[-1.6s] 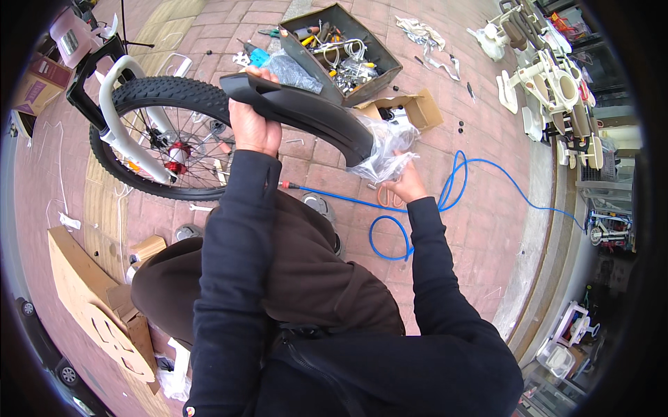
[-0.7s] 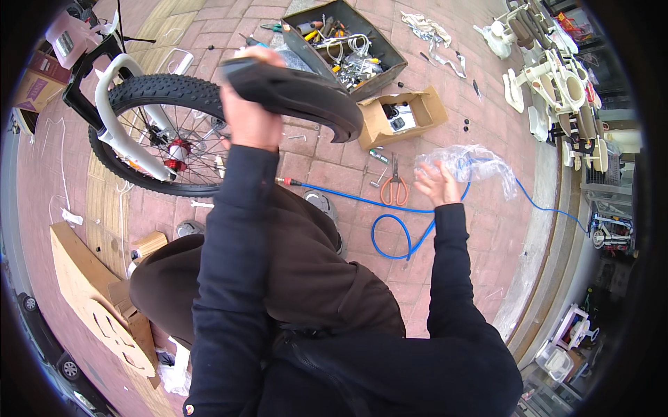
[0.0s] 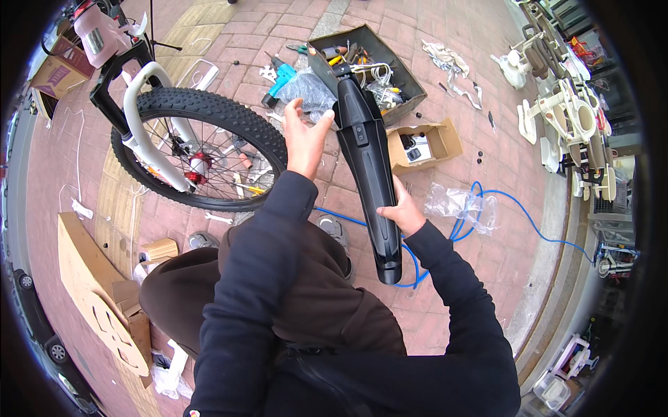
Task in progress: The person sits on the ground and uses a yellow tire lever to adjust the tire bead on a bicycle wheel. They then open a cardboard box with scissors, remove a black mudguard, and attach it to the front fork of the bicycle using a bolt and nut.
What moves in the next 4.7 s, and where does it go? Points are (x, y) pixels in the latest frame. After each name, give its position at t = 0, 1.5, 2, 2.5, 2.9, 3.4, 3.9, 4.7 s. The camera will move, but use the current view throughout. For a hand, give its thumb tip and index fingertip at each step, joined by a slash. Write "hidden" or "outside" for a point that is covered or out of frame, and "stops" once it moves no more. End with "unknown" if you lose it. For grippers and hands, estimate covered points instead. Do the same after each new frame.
black front mudguard: (369, 172) (168, 152) (214, 190) (215, 179) (201, 181) (219, 187) (238, 196) (277, 224)
black rear mudguard: (324, 71) (250, 235) stops
long silver bolt: hidden (141, 182) (194, 158) (207, 172) (204, 190) (209, 182) (229, 200) (260, 229)
left hand: (334, 115)/(312, 101) (110, 163)/(143, 112) (181, 163)/(194, 166) (200, 187)/(194, 156) (189, 175)/(188, 152) (202, 176)/(190, 151) (182, 172)/(176, 160) (249, 212)/(256, 179)
right hand: (379, 211)/(380, 173) (190, 158)/(170, 122) (220, 180)/(213, 154) (231, 184)/(226, 161) (233, 189)/(222, 170) (231, 187)/(226, 164) (249, 199)/(242, 180) (277, 225)/(269, 213)

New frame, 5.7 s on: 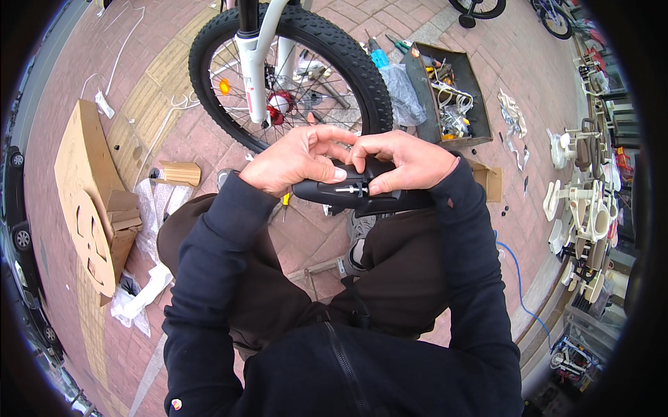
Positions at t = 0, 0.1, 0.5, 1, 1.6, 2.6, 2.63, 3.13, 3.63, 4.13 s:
black front mudguard: (371, 195) (371, 198) (380, 196) (383, 188) (372, 181) (354, 189) (354, 189) (356, 196) stops
long silver bolt: (349, 190) (348, 193) (347, 190) (352, 175) hidden (346, 178) (346, 178) (349, 179) (351, 181) (353, 183)
left hand: (343, 179)/(358, 141) (342, 188)/(358, 141) (353, 172)/(359, 131) (353, 181)/(352, 135) (344, 172)/(348, 153) (346, 164)/(349, 173) (346, 163)/(349, 171) (346, 173)/(354, 178) (353, 173)/(360, 175) (346, 171)/(349, 169)
right hand: (375, 194)/(364, 173) (373, 195)/(366, 175) (369, 191)/(363, 173) (374, 177)/(368, 161) (366, 171)/(355, 148) (360, 168)/(356, 156) (360, 168)/(356, 156) (364, 168)/(360, 159) (368, 163)/(365, 155) (362, 170)/(357, 164)

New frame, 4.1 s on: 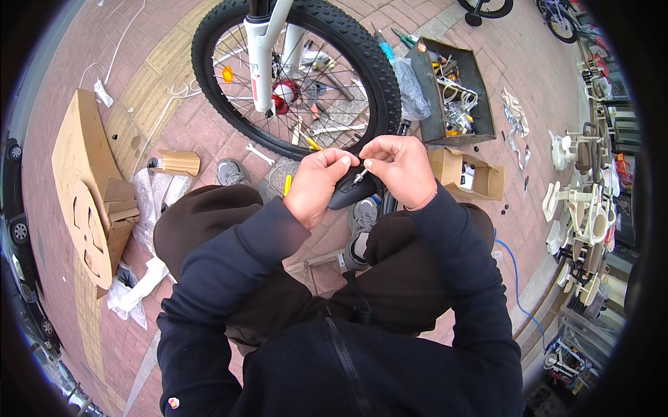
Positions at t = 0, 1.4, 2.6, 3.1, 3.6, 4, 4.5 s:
black front mudguard: (363, 188) (371, 194) (361, 198) (363, 196) (375, 165) (351, 167) (352, 196)
long silver bolt: (360, 175) (366, 177) (351, 179) (352, 178) (381, 129) (356, 142) (341, 202)
small silver nut: (358, 178) hidden (347, 180) (345, 180) (335, 166) (326, 154) hidden
left hand: (353, 163)/(356, 162) (365, 184)/(367, 173) (344, 165)/(354, 168) (345, 163)/(357, 166) (344, 163)/(347, 142) (311, 112)/(346, 129) (325, 184)/(356, 165)
right hand: (369, 163)/(365, 156) (373, 161)/(368, 156) (362, 180)/(362, 172) (367, 175)/(363, 166) (389, 134)/(382, 127) (364, 147)/(361, 141) (370, 204)/(354, 186)

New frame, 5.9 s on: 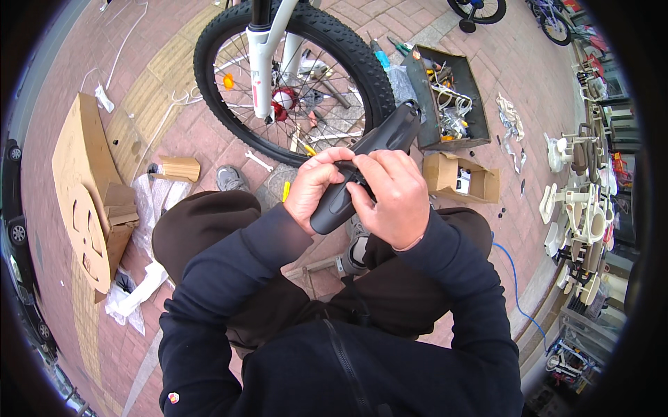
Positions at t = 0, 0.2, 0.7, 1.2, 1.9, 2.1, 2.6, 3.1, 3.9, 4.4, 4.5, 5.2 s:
black front mudguard: (367, 156) (366, 157) (359, 193) (369, 189) (351, 211) (352, 223) (341, 206) (366, 74) (176, 41) (232, 10) (236, 12) (268, 17)
long silver bolt: hidden hidden hidden (403, 170) hidden hidden hidden hidden hidden hidden (380, 35) hidden
left hand: (341, 178)/(352, 154) (336, 176)/(346, 152) (333, 191)/(347, 171) (334, 184)/(346, 168) (338, 182)/(360, 176) (338, 154)/(361, 175) (343, 160)/(362, 171) (135, 87)/(148, 76) (126, 48)/(137, 41) outside outside (241, 21)/(244, 30)
right hand: (356, 186)/(361, 163) (358, 188)/(361, 168) (378, 193)/(374, 192) (403, 179)/(397, 174) (360, 195)/(363, 182) (349, 198)/(341, 180) (370, 205)/(361, 199) (450, 79)/(459, 91) (343, 33)/(329, 35) (396, 46)/(387, 37) (380, 41)/(378, 32) (332, 42)/(328, 26)

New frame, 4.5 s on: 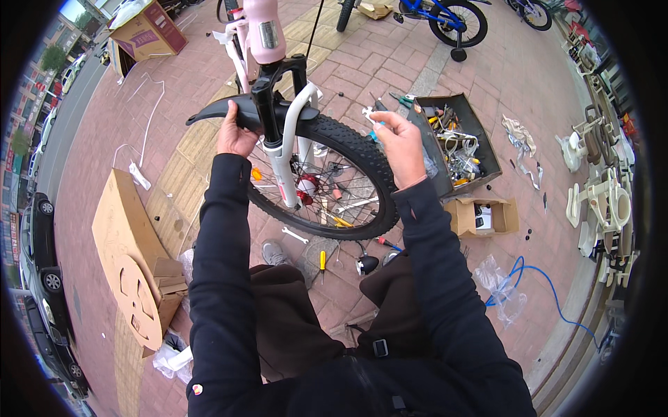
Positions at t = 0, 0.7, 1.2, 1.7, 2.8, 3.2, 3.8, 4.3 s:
black front mudguard: (248, 108) (277, 114) (272, 110) hidden (246, 121) stops
black and chrome headlight: (366, 265) (366, 265) (366, 265) (366, 265) (339, 279) (352, 177) (317, 137) (297, 120)
long silver bolt: (373, 120) hidden hidden hidden hidden hidden hidden (363, 183)
left hand: (231, 98)/(244, 99) (255, 123)/(259, 131) (244, 136)/(255, 135) (216, 164)/(229, 157) (252, 183)/(265, 195) (330, 204)/(324, 215) (319, 186)/(326, 189) (311, 166)/(324, 166)
right hand: (373, 127)/(370, 117) (335, 133)/(328, 119) (340, 130)/(338, 115) (336, 158)/(344, 169) (321, 265)/(325, 261) (342, 204)/(346, 203) (473, 109)/(469, 80) (369, 179)/(365, 174)

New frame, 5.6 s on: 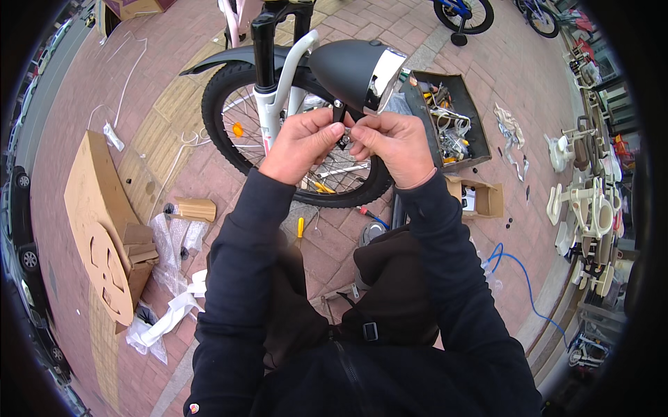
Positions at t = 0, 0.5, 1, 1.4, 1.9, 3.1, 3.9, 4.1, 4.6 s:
black and chrome headlight: (357, 75) (307, 48) (344, 65) (328, 64) (254, 82) (268, 98) (269, 103) (269, 106) (262, 112)
long silver bolt: (348, 131) (368, 121) (389, 110) (406, 102) (346, 152) (344, 138) (348, 134) (344, 137) (351, 132)
left hand: (342, 124)/(351, 129) (326, 107)/(337, 108) (343, 116)/(351, 116) (352, 119)/(365, 122) (294, 117)/(321, 114) (307, 119)/(332, 117) (304, 120)/(328, 117) stops
right hand: (357, 132)/(352, 129) (347, 140)/(337, 120) (354, 127)/(346, 117) (416, 95)/(420, 87) (361, 157)/(365, 148) (357, 146)/(359, 139) (361, 144)/(364, 134) (359, 143)/(361, 136) (361, 140)/(365, 130)

